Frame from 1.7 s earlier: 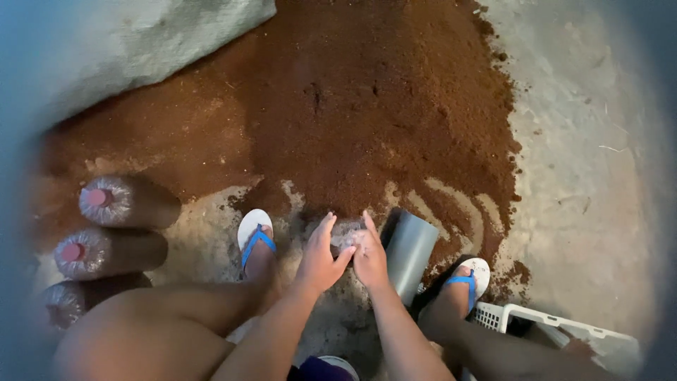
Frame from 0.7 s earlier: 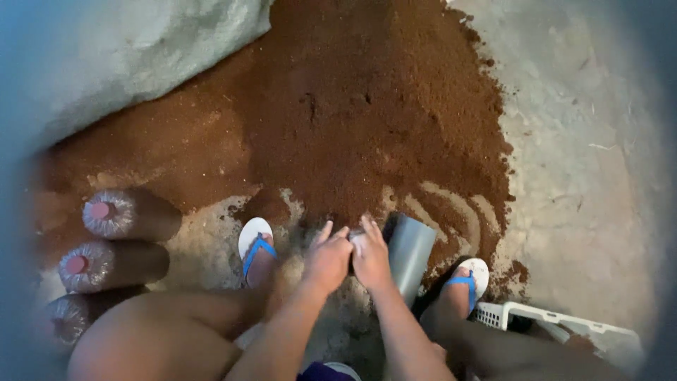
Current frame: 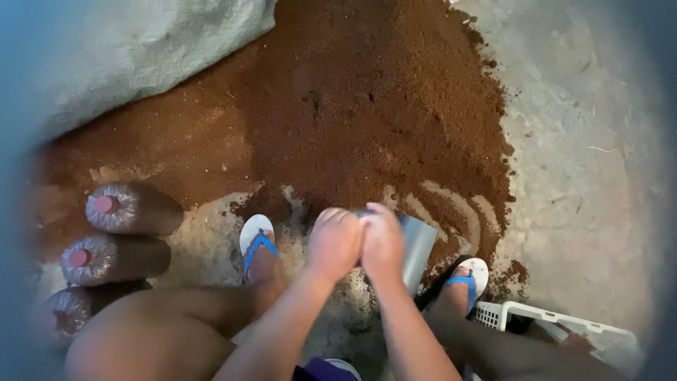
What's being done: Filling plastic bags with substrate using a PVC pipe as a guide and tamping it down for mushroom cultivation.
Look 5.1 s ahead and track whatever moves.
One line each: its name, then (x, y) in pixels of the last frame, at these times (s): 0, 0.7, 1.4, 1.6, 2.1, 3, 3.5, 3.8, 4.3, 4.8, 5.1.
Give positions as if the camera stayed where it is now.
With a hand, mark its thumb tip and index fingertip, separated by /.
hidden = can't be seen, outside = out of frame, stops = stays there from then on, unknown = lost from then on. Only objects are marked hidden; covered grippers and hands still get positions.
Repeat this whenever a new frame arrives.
clear plastic bag of substrate: (360, 228) (347, 251) (354, 253) (353, 249) (359, 252) (343, 246) (337, 243) (335, 242) (337, 242) (343, 246) (357, 222)
left hand: (368, 222)/(353, 231) (331, 220)/(320, 226) (337, 265)/(348, 248) (344, 266)/(339, 257) (352, 267)/(355, 263) (352, 251)/(352, 245) (354, 251)/(350, 240) (355, 251)/(357, 244) (356, 253)/(348, 250) (322, 223)/(322, 208) (310, 235)/(302, 211)
right hand: (372, 220)/(362, 221) (389, 229)/(378, 225) (339, 280)/(365, 227) (335, 277)/(364, 225) (349, 283)/(366, 229) (340, 259)/(347, 233) (343, 253)/(351, 220) (344, 253)/(350, 226) (342, 253)/(349, 233) (354, 233)/(352, 226) (379, 214)/(374, 197)

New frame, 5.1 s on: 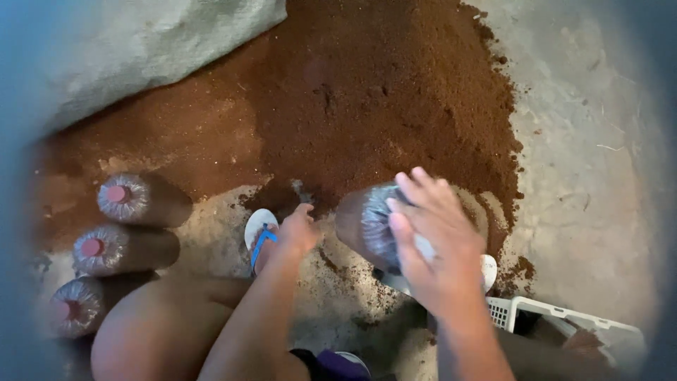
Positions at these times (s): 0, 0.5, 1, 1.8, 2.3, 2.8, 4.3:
clear plastic bag of substrate: (372, 224) (338, 236) (352, 237) (361, 241) (348, 236) (343, 237) (380, 212)
left hand: (317, 234)/(309, 209) (335, 229)/(321, 231) (331, 203)/(331, 215) (362, 268)/(363, 235) (359, 249)/(362, 251) (362, 248)/(361, 249) (312, 209)/(309, 200)
right hand: (394, 217)/(390, 200) (350, 231)/(348, 227) (343, 257)/(373, 217) (349, 264)/(378, 222) (350, 250)/(354, 228) (347, 240)/(352, 214) (402, 211)/(391, 188)

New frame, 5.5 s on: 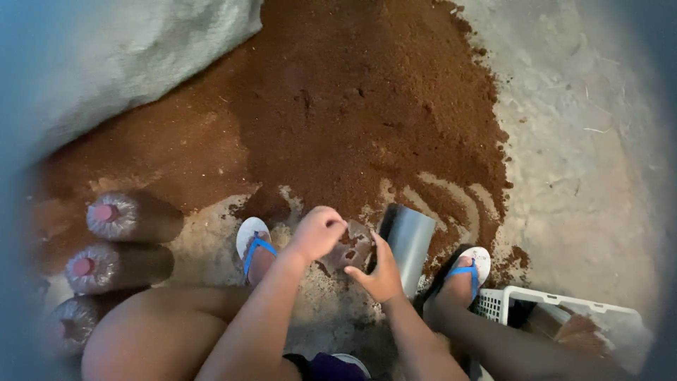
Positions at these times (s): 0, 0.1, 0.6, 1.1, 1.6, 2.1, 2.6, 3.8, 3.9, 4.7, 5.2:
clear plastic bag of substrate: (348, 250) (352, 248) (348, 245) (343, 240) (348, 245) (353, 245) (353, 247) (335, 239) (335, 239) (335, 242) (335, 245)
left hand: (344, 225)/(345, 230) (351, 236)/(352, 241) (351, 271)/(348, 244) (351, 254)/(353, 259) (352, 270)/(344, 254) (352, 268)/(349, 240) (345, 273)/(347, 261) (348, 244)/(349, 248) (353, 254)/(354, 259) (345, 244)/(340, 244) (331, 236)/(335, 231)
right hand: (344, 268)/(373, 231) (350, 266)/(377, 231) (340, 265)/(368, 222) (336, 259)/(352, 224) (334, 261)/(360, 219) (340, 266)/(372, 221) (339, 271)/(365, 220) (342, 249)/(347, 219) (343, 246)/(347, 218) (337, 244)/(345, 219) (344, 233)/(344, 224)

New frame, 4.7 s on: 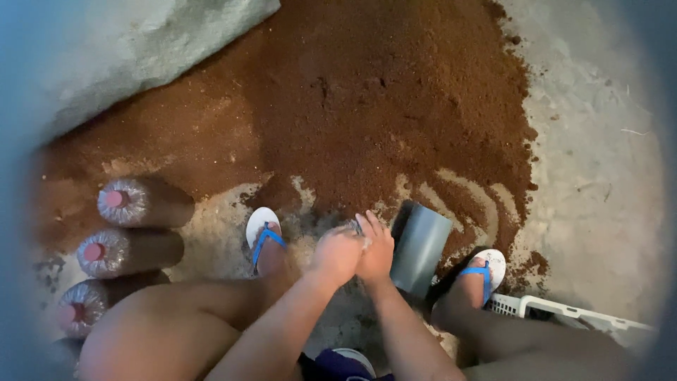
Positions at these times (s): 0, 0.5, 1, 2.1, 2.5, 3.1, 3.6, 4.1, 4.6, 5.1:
clear plastic bag of substrate: (345, 237) (344, 241) (349, 205) (358, 233) (362, 232) (369, 241) (361, 233) (333, 232) (354, 240) (354, 240)
grey PVC pipe: (420, 251) (420, 251) (420, 251) (420, 251) (420, 251) (420, 251) (420, 251) (420, 251) (414, 249) (391, 259)
left hand: (355, 241)/(350, 240) (342, 231)/(346, 226) (328, 219)/(309, 199) (354, 205)/(338, 203) (337, 217)/(332, 212) (355, 237)/(360, 240) (338, 230)/(339, 227) (370, 219)/(366, 212) (410, 290)/(399, 283) (390, 265)/(367, 258)
right hand: (347, 240)/(356, 215) (355, 229)/(356, 220) (386, 185)/(382, 168) (369, 223)/(374, 214) (397, 232)/(401, 209) (373, 238)/(379, 214) (380, 245)/(376, 208) (409, 213)/(410, 202) (406, 250)/(433, 251) (387, 278)/(409, 248)

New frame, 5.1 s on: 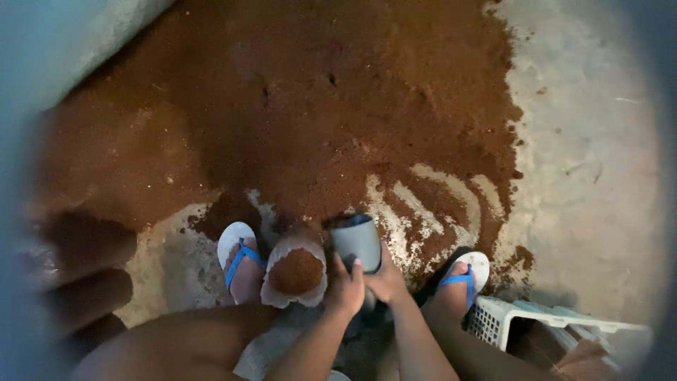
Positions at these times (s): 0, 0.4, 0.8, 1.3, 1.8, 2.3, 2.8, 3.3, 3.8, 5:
grey PVC pipe: (359, 255) (357, 230) (351, 228) (362, 269) outside outside outside outside outside (361, 279)
left hand: (357, 263)/(335, 253) (377, 293)/(350, 258) (381, 287)/(351, 252) (374, 314)/(373, 309) (284, 279)/(291, 263) (284, 277)/(282, 235) (277, 290)/(281, 231) (286, 283)/(287, 225) (291, 268)/(290, 227) (357, 268)/(337, 262)
right hand: (355, 277)/(380, 239) (349, 241)/(379, 210) (350, 230)/(382, 200) (376, 243)/(387, 188) (384, 306)/(383, 198) (372, 349)/(352, 239) (357, 328)/(348, 221) (338, 316)/(330, 224) (353, 291)/(322, 225) (354, 268)/(379, 244)

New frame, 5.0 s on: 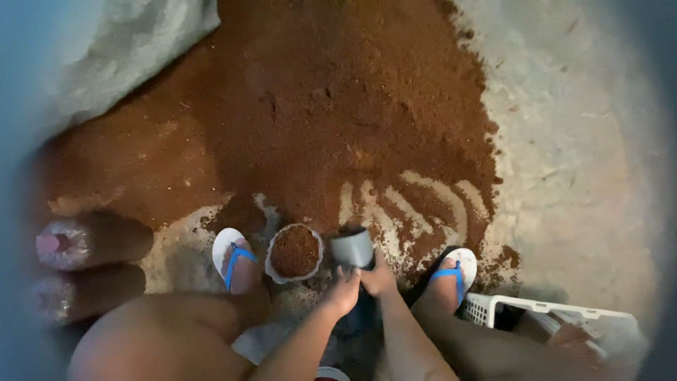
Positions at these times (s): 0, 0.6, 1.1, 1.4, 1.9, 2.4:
clear plastic bag of substrate: (294, 253) (294, 253) (294, 253) (294, 253) (298, 270) (298, 263)
grey PVC pipe: (355, 269) (355, 237) (360, 224) (367, 212) (389, 249) (373, 243)
left hand: (356, 271)/(339, 268) (354, 253)/(353, 256) (379, 249)/(373, 254) (396, 266)/(390, 257) (293, 273)/(295, 263) (285, 266)/(290, 229)
right hand: (354, 271)/(378, 249) (339, 237)/(371, 212) (342, 223)/(378, 196) (353, 223)/(377, 172) (369, 294)/(349, 209) (362, 285)/(318, 228)

